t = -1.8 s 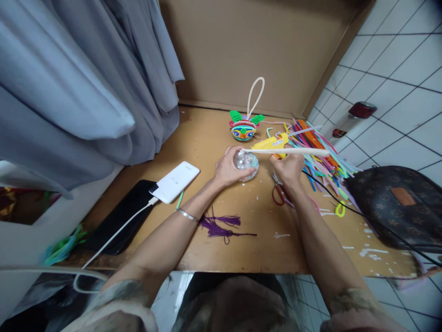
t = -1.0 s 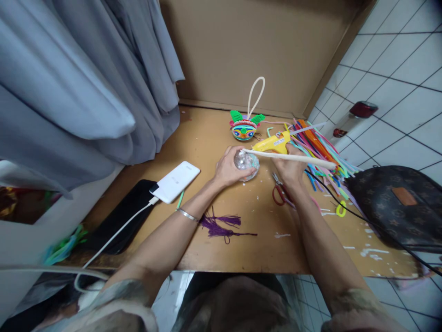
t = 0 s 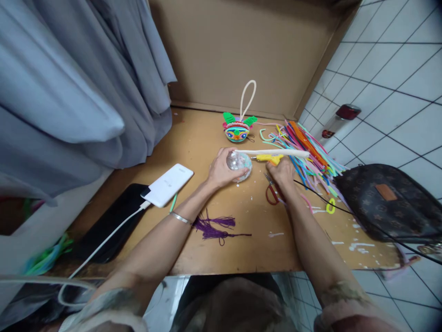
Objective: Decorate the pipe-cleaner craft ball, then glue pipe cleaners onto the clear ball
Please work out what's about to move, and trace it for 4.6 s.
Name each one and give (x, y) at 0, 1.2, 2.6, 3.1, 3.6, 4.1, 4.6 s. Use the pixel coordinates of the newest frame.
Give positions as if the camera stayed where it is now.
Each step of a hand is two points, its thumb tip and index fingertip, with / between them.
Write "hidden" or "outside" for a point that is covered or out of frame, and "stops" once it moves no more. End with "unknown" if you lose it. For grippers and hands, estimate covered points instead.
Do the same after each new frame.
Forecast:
cream pipe cleaner: (272, 152) (253, 202) (260, 198) (266, 197) (278, 183) (270, 191) (263, 198)
right hand: (269, 163)/(278, 162) (244, 162)/(234, 160) (242, 167)/(238, 170) (241, 168)/(237, 170) (243, 165)/(239, 166) (242, 166)/(237, 168) (240, 169)/(235, 170)

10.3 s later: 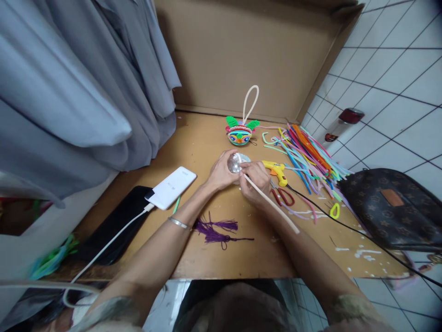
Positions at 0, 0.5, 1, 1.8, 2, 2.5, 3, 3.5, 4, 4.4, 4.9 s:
cream pipe cleaner: (268, 199) (268, 199) (269, 199) (270, 197) (269, 198) (274, 192) (252, 195) (222, 126) (212, 110) (205, 108) (198, 117)
right hand: (243, 173)/(239, 177) (243, 173)/(239, 177) (243, 173)/(239, 176) (243, 173)/(239, 177) (243, 172)/(238, 175) (245, 170)/(242, 172) (242, 170)/(240, 163) (242, 167)/(243, 153) (239, 170)/(242, 153) (231, 179)/(239, 150) (232, 178)/(239, 150)

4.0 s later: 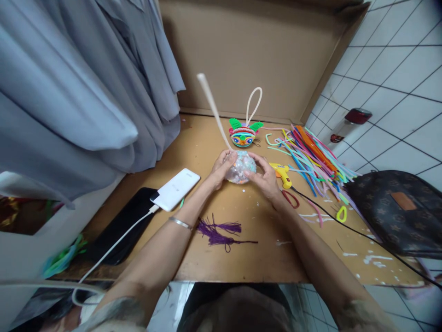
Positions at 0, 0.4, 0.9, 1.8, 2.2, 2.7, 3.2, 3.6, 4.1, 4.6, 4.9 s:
cream pipe cleaner: (215, 113) (209, 111) (203, 119) (212, 109) (212, 108) (210, 108) (219, 111) (229, 116) (257, 154) (268, 196) (262, 209)
left hand: (237, 152)/(236, 155) (237, 151)/(236, 155) (237, 150)/(236, 155) (235, 146)/(237, 157) (237, 146)/(236, 157) (237, 147)/(235, 156) (240, 151)/(235, 154) (250, 169)/(236, 151) (247, 173)/(237, 150) (246, 175)/(239, 152) (249, 179)/(245, 156)
right hand: (243, 172)/(246, 155) (234, 181)/(242, 152) (235, 180)/(243, 152) (242, 171)/(242, 152) (241, 173)/(242, 153) (236, 178)/(241, 154) (235, 178)/(244, 153) (237, 178)/(247, 154) (239, 179)/(249, 158) (244, 177)/(250, 161) (252, 174)/(255, 166)

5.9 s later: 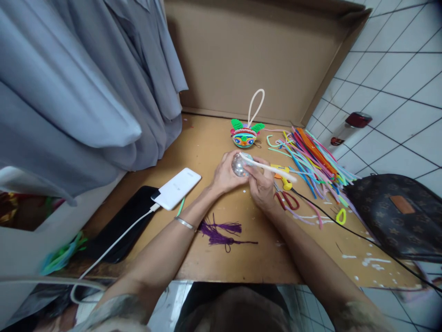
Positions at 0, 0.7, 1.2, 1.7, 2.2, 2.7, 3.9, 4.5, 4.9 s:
cream pipe cleaner: (268, 168) (263, 155) (282, 183) (271, 196) (274, 197) (274, 199) (264, 156) (216, 151) (225, 146)
yellow hot glue gun: (282, 172) (282, 172) (282, 172) (282, 172) (282, 172) (282, 172) (274, 169) (277, 170) (280, 156)
left hand: (247, 176)/(241, 153) (244, 176)/(238, 154) (248, 180)/(246, 157) (247, 181)/(246, 158) (247, 182)/(247, 159) (247, 183)/(243, 147) (248, 175)/(238, 153) (245, 169)/(232, 150) (245, 169)/(233, 150)
right hand: (251, 176)/(241, 168) (248, 176)/(239, 174) (250, 170)/(249, 164) (252, 172)/(245, 172) (251, 173)/(245, 173) (252, 173)/(245, 174) (290, 159)/(280, 159) (275, 173)/(285, 176) (279, 161)/(288, 163)

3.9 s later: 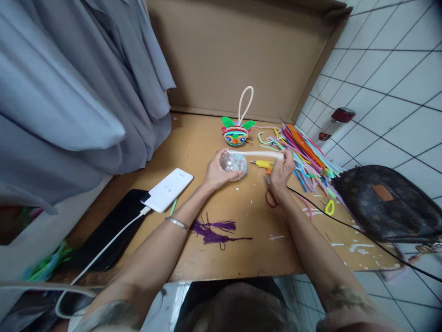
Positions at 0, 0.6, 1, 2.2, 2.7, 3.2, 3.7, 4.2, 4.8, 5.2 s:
cream pipe cleaner: (256, 153) (208, 149) (217, 144) (235, 136) (242, 139) (232, 141) (236, 144) (247, 145) (246, 146) (245, 148)
yellow hot glue gun: (266, 165) (269, 166) (271, 153) hidden hidden (257, 140) stops
right hand: (281, 155)/(272, 155) (268, 169)/(277, 172) (270, 158)/(279, 159) unknown

